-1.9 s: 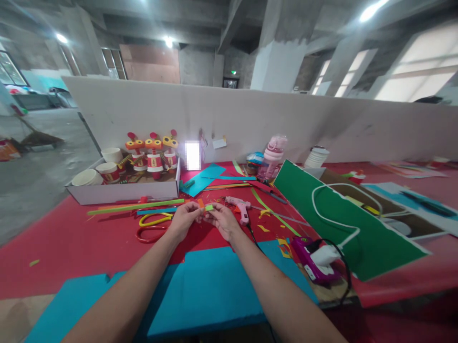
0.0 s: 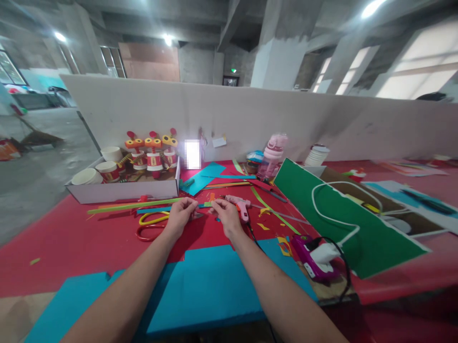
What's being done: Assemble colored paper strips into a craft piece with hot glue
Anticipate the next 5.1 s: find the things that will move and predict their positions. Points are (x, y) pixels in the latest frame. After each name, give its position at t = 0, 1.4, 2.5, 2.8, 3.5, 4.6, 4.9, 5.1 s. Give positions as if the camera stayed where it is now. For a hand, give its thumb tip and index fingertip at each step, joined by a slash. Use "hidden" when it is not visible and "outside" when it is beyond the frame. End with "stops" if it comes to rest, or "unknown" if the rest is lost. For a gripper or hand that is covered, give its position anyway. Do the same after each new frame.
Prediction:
right hand: (211, 202)/(211, 203) (209, 203)/(210, 204) (206, 206)/(206, 206) (206, 206)/(206, 205) (206, 205)/(206, 207) (205, 207)/(208, 208) (218, 199)/(216, 201) (239, 203)/(243, 203)

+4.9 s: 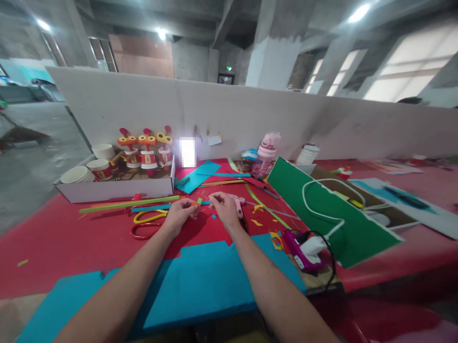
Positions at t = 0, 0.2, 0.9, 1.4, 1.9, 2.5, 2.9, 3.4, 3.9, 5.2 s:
pink hot glue gun: (238, 203) (234, 200) (242, 198) (219, 204) (215, 206) (213, 206) (213, 205) (229, 197) (231, 198) (233, 203)
right hand: (213, 197)/(212, 199) (234, 201)/(237, 200) (242, 197)/(236, 201) (220, 212)/(217, 214) (216, 215)/(215, 208) (215, 215)/(214, 203) (216, 215)/(215, 205) (225, 202)/(226, 210) (229, 200)/(233, 208) (200, 207)/(200, 201)

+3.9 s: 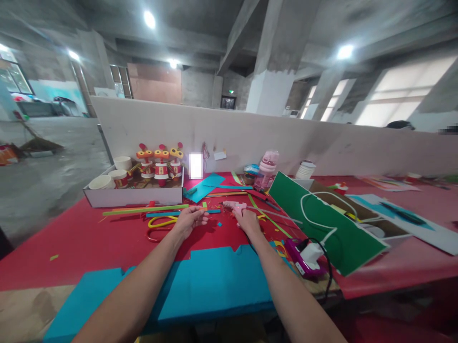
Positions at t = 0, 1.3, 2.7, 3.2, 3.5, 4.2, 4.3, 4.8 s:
green and orange folded paper strips: (205, 205) (208, 208) (211, 212) (212, 213) (215, 212) (215, 210) (213, 210) (210, 212)
left hand: (205, 210)/(204, 210) (209, 212)/(205, 214) (210, 213)/(212, 213) (207, 215)/(216, 213) (209, 216)/(218, 213) (213, 214)/(211, 214) (214, 215)/(209, 216) (211, 212)/(208, 213)
right hand: (234, 210)/(237, 217) (209, 213)/(208, 208) (213, 214)/(214, 211) (215, 213)/(215, 211) (216, 209)/(216, 210) (216, 207)/(216, 207) (214, 208)/(214, 208) (212, 211)/(212, 210)

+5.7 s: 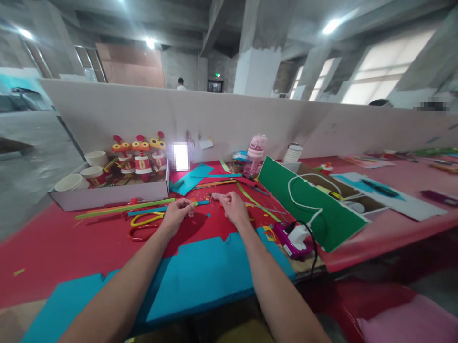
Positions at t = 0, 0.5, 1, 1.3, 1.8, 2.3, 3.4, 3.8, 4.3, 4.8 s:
green and orange folded paper strips: (195, 204) (192, 205) (187, 202) stops
pink hot glue gun: (223, 198) (225, 194) (213, 194) (211, 196) (209, 198) (209, 198) (209, 198) (211, 197) (215, 196) (224, 194)
right hand: (219, 198)/(223, 199) (225, 202)/(228, 202) (213, 201)/(210, 204) (212, 204)/(209, 208) (211, 207)/(210, 209) (210, 207)/(209, 206) (210, 207)/(209, 205) (211, 206)/(211, 207) (213, 204)/(214, 208) (224, 197)/(226, 207)

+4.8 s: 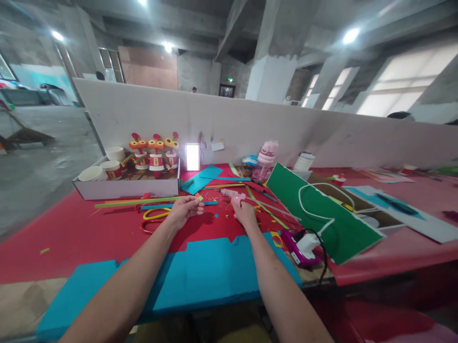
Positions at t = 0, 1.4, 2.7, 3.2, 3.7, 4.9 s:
green and orange folded paper strips: (200, 199) (206, 204) (208, 204) (209, 204) (212, 204) (212, 201)
left hand: (201, 200)/(199, 201) (208, 205)/(203, 208) (206, 204)/(206, 203) (205, 205)/(211, 204) (206, 210)/(212, 206) unknown
right hand: (233, 199)/(234, 209) (208, 204)/(209, 202) (209, 205)/(211, 203) (212, 205)/(213, 203) (214, 204)/(214, 203) (215, 201)/(215, 200)

